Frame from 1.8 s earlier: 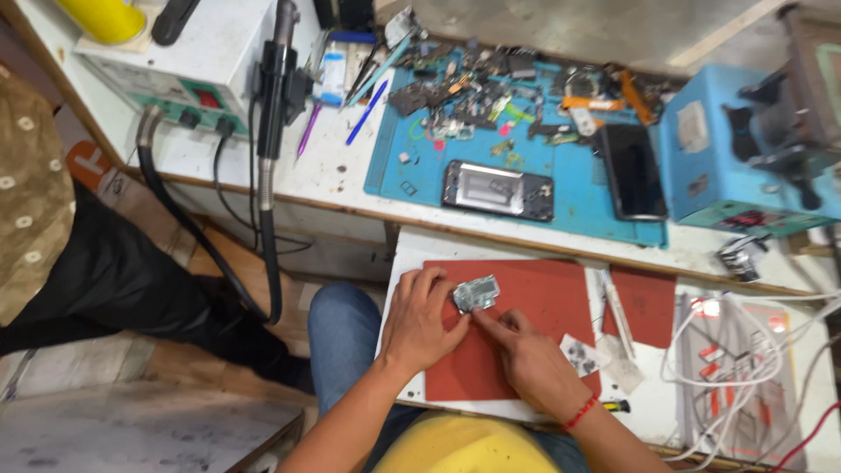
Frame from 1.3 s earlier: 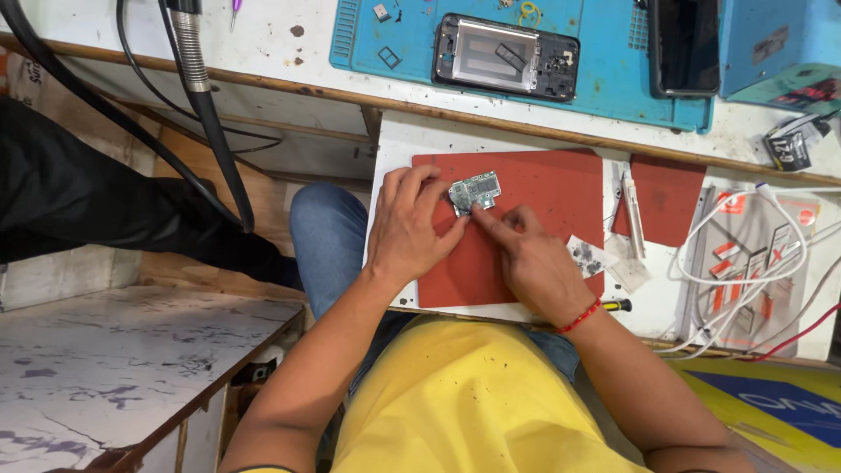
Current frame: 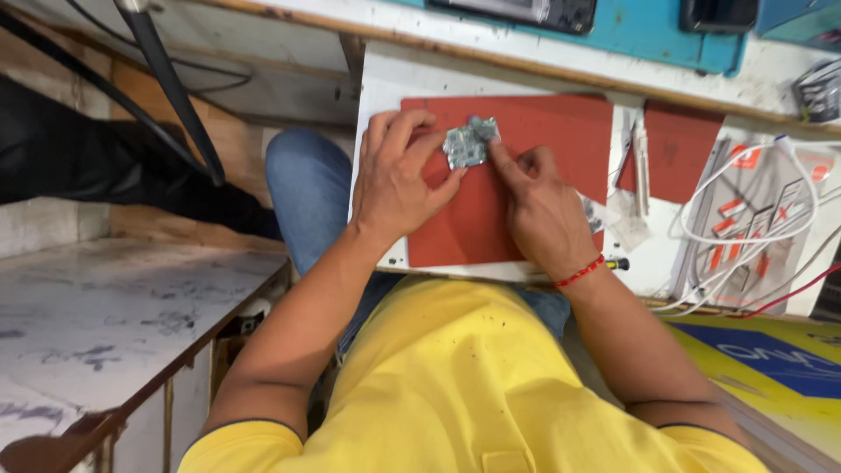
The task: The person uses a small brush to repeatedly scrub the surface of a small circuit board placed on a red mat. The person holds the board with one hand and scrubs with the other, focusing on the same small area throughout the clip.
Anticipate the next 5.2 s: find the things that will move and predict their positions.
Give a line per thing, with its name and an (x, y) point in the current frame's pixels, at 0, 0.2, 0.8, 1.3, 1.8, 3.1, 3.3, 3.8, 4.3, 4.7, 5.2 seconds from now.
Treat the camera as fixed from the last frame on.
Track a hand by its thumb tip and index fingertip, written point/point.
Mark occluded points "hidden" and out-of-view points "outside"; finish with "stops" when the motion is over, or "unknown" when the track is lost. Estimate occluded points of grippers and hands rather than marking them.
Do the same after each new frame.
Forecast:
small green circuit board: (469, 143) (469, 146) (473, 151) (475, 150) (473, 155) (489, 173) (488, 172) (490, 175) (470, 163) stops
small brush: (484, 130) (486, 125) (470, 144) (489, 138) (490, 126) (479, 166) (486, 178) (494, 172) (476, 162) (463, 173) (479, 162)
left hand: (457, 183)/(445, 146) (458, 181)/(444, 144) (458, 181)/(444, 136) (461, 184)/(444, 145) (461, 186)/(443, 148) (464, 203)/(446, 149) (466, 199)/(463, 144) (477, 195)/(462, 158) (451, 187)/(430, 149) stops
right hand: (520, 193)/(497, 149) (526, 191)/(499, 145) (516, 197)/(486, 155) (529, 198)/(503, 156) (527, 190)/(505, 143) (517, 219)/(493, 176) (530, 233)/(495, 186) (533, 223)/(505, 179) (512, 212)/(484, 170) (516, 225)/(480, 181) (523, 213)/(493, 170)

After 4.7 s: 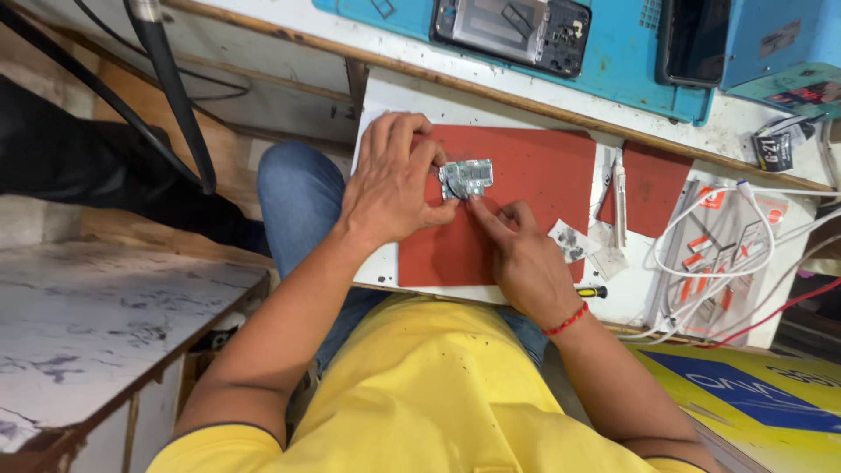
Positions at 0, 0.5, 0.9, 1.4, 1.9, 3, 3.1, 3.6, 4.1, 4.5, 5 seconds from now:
small brush: (459, 188) (475, 179) (465, 184) (459, 188) (457, 189) (472, 182) (484, 161) (473, 151) (495, 151) (480, 156) (471, 145)
right hand: (507, 241)/(475, 196) (514, 230)/(487, 187) (513, 234)/(479, 189) (501, 238)/(472, 198) (507, 243)/(470, 197) (511, 231)/(481, 189) (518, 219)/(498, 176) (509, 214)/(487, 169) (525, 212)/(507, 165) (509, 213)/(492, 174) (513, 212)/(489, 168)

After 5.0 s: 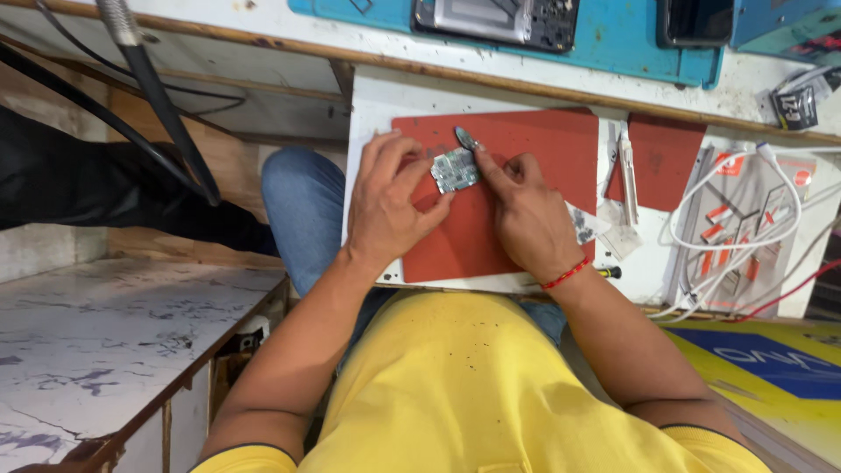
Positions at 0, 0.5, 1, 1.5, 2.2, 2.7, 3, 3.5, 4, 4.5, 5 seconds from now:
small brush: (465, 139) (465, 153) (476, 163) (457, 169) (448, 177) (456, 157) (454, 155) (472, 152) (451, 177) (469, 151) (476, 140)
right hand: (513, 204)/(485, 162) (504, 202)/(472, 153) (522, 213)/(493, 172) (515, 218)/(477, 178) (500, 216)/(462, 177) (490, 201)/(470, 167) (492, 201)/(471, 167) (508, 205)/(487, 166) (496, 223)/(461, 182) (512, 211)/(484, 168) (520, 196)/(493, 155)

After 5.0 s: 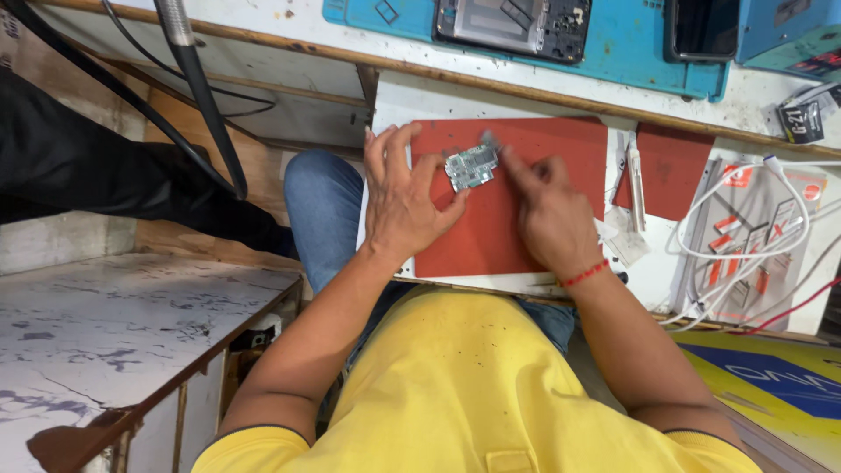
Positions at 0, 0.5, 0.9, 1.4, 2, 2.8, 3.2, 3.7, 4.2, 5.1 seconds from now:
small brush: (490, 142) (456, 148) (457, 154) (461, 155) (466, 170) (478, 164) (488, 188) (477, 175) (477, 159) (487, 163)
left hand: (462, 194)/(440, 163) (458, 194)/(440, 152) (458, 191)/(439, 146) (459, 193)/(442, 149) (459, 189)/(445, 154) (455, 194)/(444, 167) stops
right hand: (531, 196)/(506, 156) (510, 200)/(476, 163) (513, 205)/(475, 165) (509, 208)/(476, 166) (517, 215)/(481, 175) (525, 223)/(496, 183) (526, 228)/(496, 182) (521, 221)/(492, 183) (518, 211)/(488, 169) (529, 210)/(500, 165)

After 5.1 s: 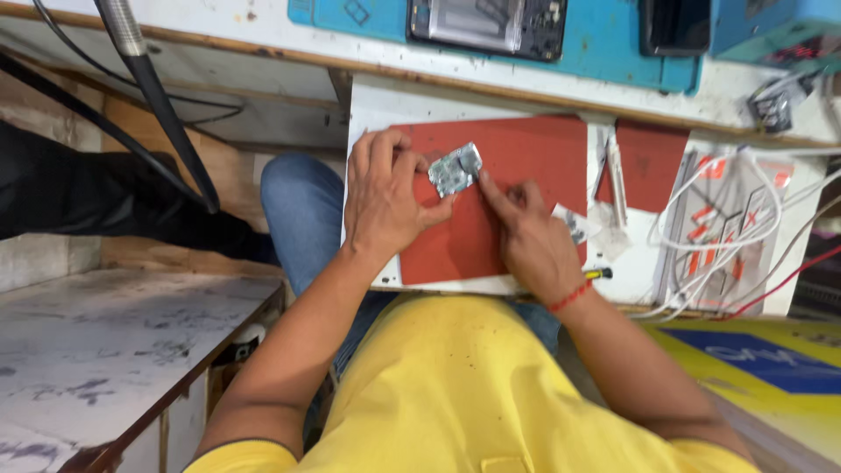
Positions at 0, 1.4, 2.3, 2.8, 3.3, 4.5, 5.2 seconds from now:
small brush: (469, 164) (459, 168) (465, 146) (467, 141) (445, 160) (461, 145) (469, 164)
right hand: (512, 211)/(482, 166) (509, 226)/(475, 183) (505, 198)/(479, 157) (508, 197)/(482, 157) (495, 215)/(464, 177) (499, 198)/(475, 159) (506, 209)/(481, 171)

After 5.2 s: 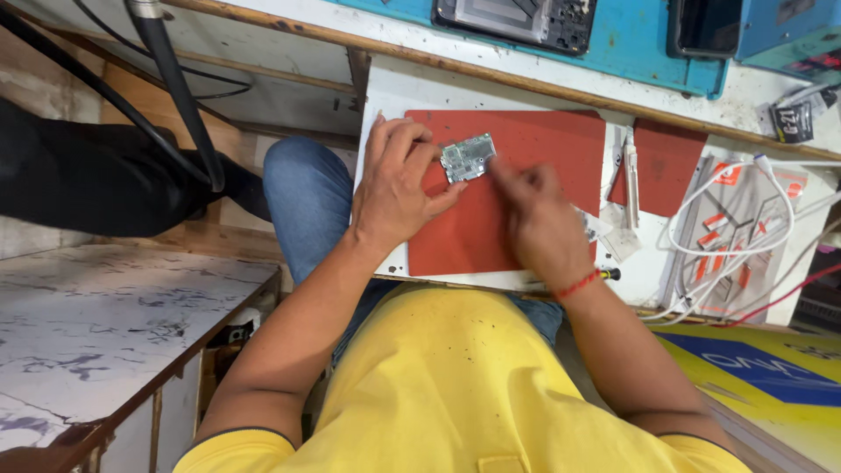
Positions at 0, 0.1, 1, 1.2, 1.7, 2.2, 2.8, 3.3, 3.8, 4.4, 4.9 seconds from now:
small brush: (481, 155) (481, 154) (451, 141) (465, 166) (475, 156) (467, 140) (460, 132) (451, 142) (442, 153) (465, 133) (467, 140)
left hand: (456, 188)/(436, 158) (455, 187)/(438, 157) (454, 189)/(441, 140) (454, 190)/(439, 142) (452, 186)/(435, 146) (455, 187)/(438, 146) (453, 188)/(437, 145) (451, 187)/(437, 134) (447, 183)/(434, 133) (448, 188)/(434, 144) (448, 184)/(430, 147)
right hand: (516, 203)/(493, 163) (520, 206)/(492, 163) (497, 203)/(466, 162) (507, 207)/(473, 169) (516, 205)/(487, 163) (511, 200)/(485, 158) (496, 194)/(472, 150) (497, 194)/(466, 154) (488, 200)/(455, 159) (504, 192)/(478, 149) (507, 197)/(480, 152)

